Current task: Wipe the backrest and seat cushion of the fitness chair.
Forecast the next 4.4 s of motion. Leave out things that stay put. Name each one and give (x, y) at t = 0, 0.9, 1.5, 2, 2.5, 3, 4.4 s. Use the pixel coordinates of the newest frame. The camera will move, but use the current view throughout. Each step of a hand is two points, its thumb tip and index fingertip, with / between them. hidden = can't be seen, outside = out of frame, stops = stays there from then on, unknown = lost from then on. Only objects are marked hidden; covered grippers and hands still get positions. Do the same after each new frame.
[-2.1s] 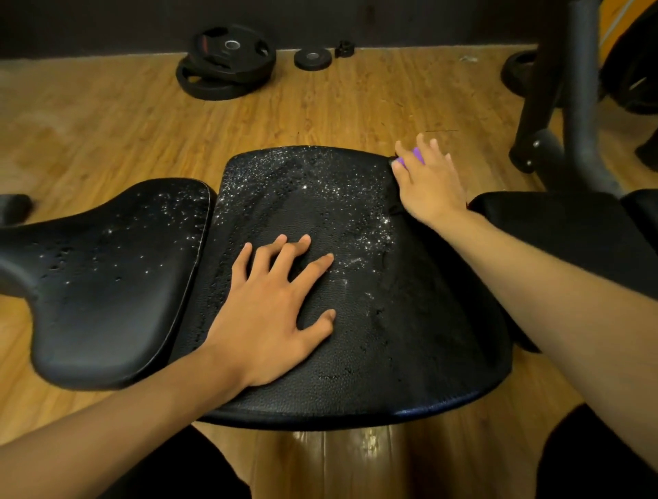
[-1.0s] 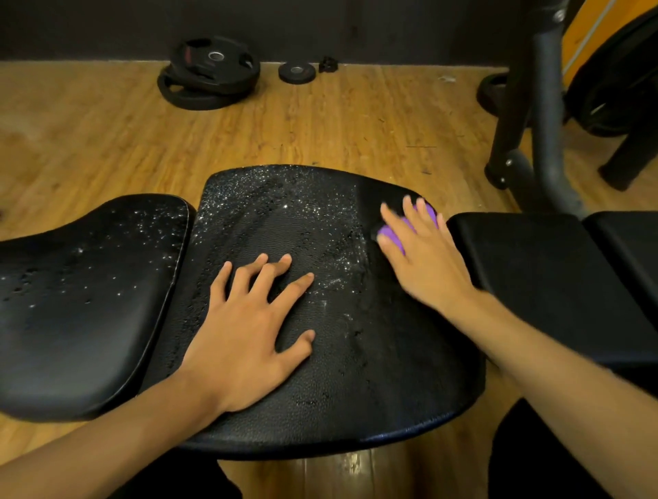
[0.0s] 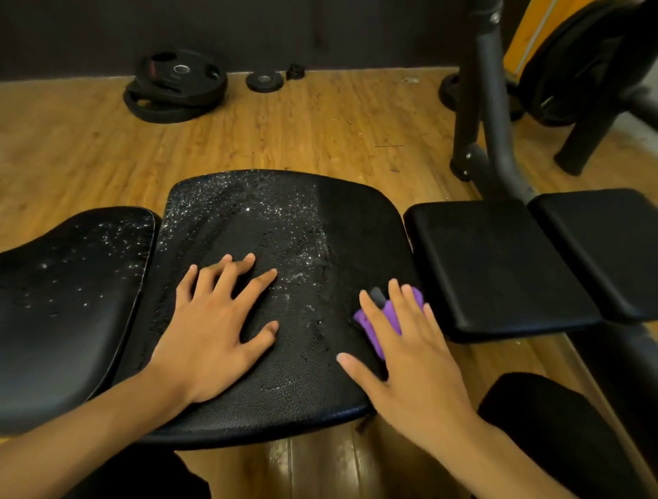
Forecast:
purple and gray cleaning cloth: (390, 317) (377, 202) (359, 197) (359, 201) (350, 208) (351, 290) (372, 198)
right hand: (342, 352)/(360, 284) (361, 207)/(371, 179) (339, 206)/(338, 184) (336, 202)/(345, 182) (324, 211)/(336, 184) (326, 300)/(329, 258) (360, 201)/(366, 179)

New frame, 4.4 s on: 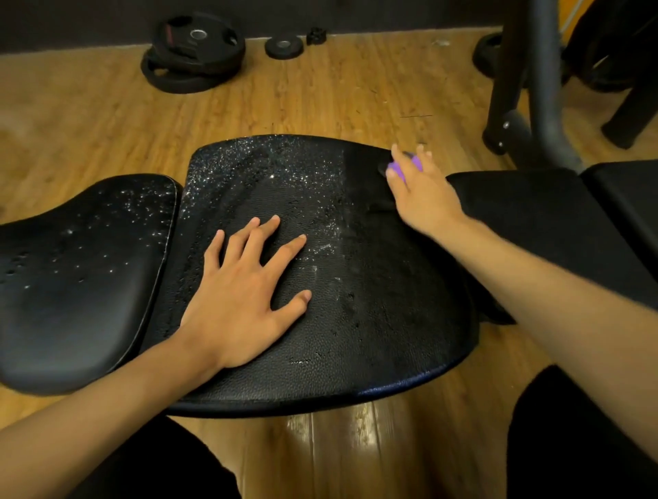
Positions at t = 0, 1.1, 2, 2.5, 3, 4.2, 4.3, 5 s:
purple and gray cleaning cloth: (405, 167) (398, 227) (369, 176) (379, 191) (376, 195) (335, 132) (334, 140) (329, 211)
left hand: (307, 289)/(301, 238) (313, 289)/(303, 236) (310, 300)/(303, 238) (309, 292)/(305, 236) (190, 268)/(194, 238) (174, 270)/(182, 236) stops
right hand: (391, 169)/(399, 146) (371, 236)/(371, 199) (348, 185)/(356, 156) (356, 202)/(363, 170) (350, 206)/(357, 173) (325, 127)/(336, 107) (322, 142)/(330, 120) (310, 231)/(315, 196)

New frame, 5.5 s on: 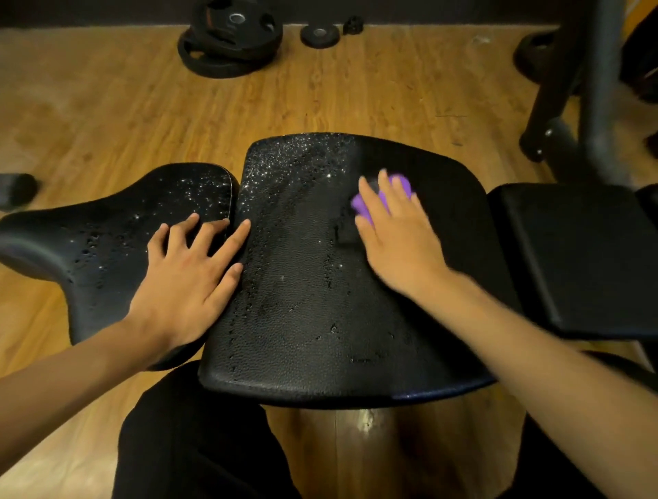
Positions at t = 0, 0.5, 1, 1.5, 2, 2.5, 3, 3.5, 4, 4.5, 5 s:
purple and gray cleaning cloth: (381, 198) (392, 192) (448, 247) (438, 203) (387, 177) (371, 223) (359, 252) (348, 180) (332, 138) (324, 138) (330, 136)
left hand: (238, 264)/(241, 229) (239, 263)/(243, 228) (238, 262)/(242, 226) (238, 263)/(241, 226) (225, 269)/(217, 231) (226, 270)/(217, 232) (226, 270)/(216, 234) (227, 270)/(215, 239) stops
right hand: (362, 212)/(368, 177) (368, 204)/(376, 172) (431, 261)/(433, 227) (419, 209)/(426, 181) (364, 187)/(373, 160) (348, 239)/(353, 200) (336, 273)/(341, 225) (329, 197)/(337, 163) (310, 148)/(322, 125) (307, 147)/(321, 137) (307, 129)/(321, 137)

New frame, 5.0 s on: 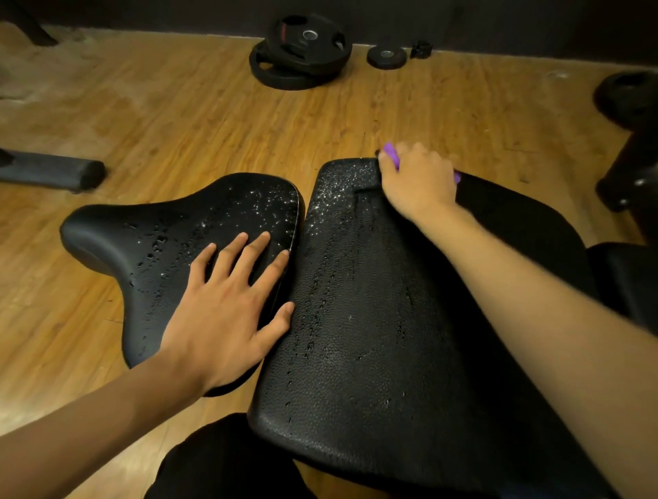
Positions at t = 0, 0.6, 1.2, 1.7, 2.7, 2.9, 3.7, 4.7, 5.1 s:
purple and gray cleaning cloth: (410, 165) (423, 187) (391, 195) (395, 245) (346, 388) (372, 212) (410, 384) (372, 244) (389, 199)
left hand: (292, 298)/(279, 261) (292, 298)/(280, 262) (291, 298)/(281, 258) (292, 296)/(283, 259) (292, 298)/(284, 257) (292, 297)/(285, 256) (290, 299)/(283, 260) (246, 328)/(254, 268) (248, 328)/(256, 269)
right hand: (388, 155)/(399, 164) (395, 201)/(405, 169) (363, 205)/(367, 173) (371, 271)/(371, 224) (331, 438)/(307, 376) (349, 231)/(347, 199) (386, 421)/(376, 356) (353, 261)/(350, 220) (375, 214)/(364, 174)

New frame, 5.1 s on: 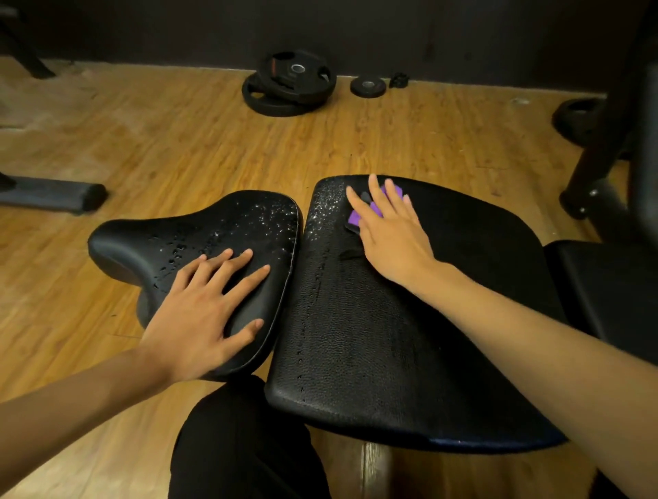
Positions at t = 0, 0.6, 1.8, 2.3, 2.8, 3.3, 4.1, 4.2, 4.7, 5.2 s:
purple and gray cleaning cloth: (375, 209) (359, 178) (316, 218) (309, 214) (309, 238) (305, 221) (303, 231) (302, 250) (295, 314) (290, 308)
right hand: (364, 221)/(353, 188) (339, 189)/(334, 168) (301, 236)/(311, 229) (287, 239)/(307, 231) (293, 260)/(297, 241) (298, 240)/(294, 210) (289, 260)/(292, 241) (291, 271)/(288, 247) (288, 340)/(274, 305) (285, 337)/(275, 316)

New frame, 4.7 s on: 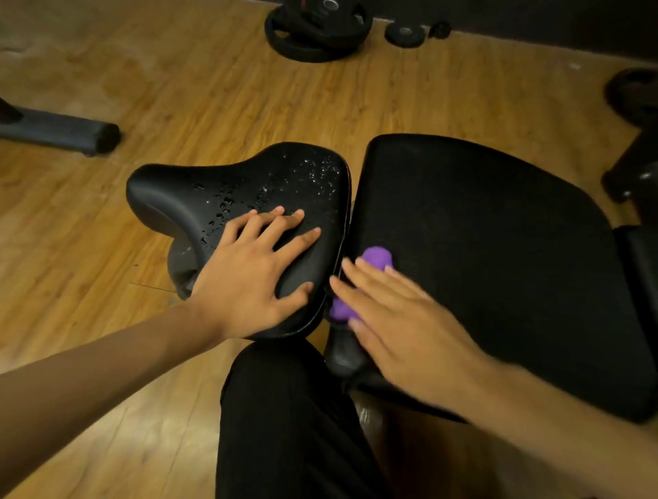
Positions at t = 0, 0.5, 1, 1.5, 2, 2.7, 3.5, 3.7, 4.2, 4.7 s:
purple and gray cleaning cloth: (361, 285) (353, 278) (396, 367) (426, 330) (377, 262) (373, 146) (369, 204) (356, 275) (363, 290) (403, 214)
left hand: (309, 284)/(310, 233) (309, 280)/(312, 232) (309, 282)/(312, 232) (310, 281)/(312, 233) (309, 283)/(311, 235) (308, 284)/(310, 233) (308, 285)/(312, 231) (304, 274)/(312, 230) stops
right hand: (355, 312)/(335, 273) (349, 308)/(334, 284) (412, 428)/(365, 357) (417, 367)/(392, 316) (367, 297)/(357, 265) (350, 166)/(370, 170) (345, 227)/(355, 213) (336, 304)/(332, 278) (345, 310)/(323, 265) (383, 224)/(372, 191)

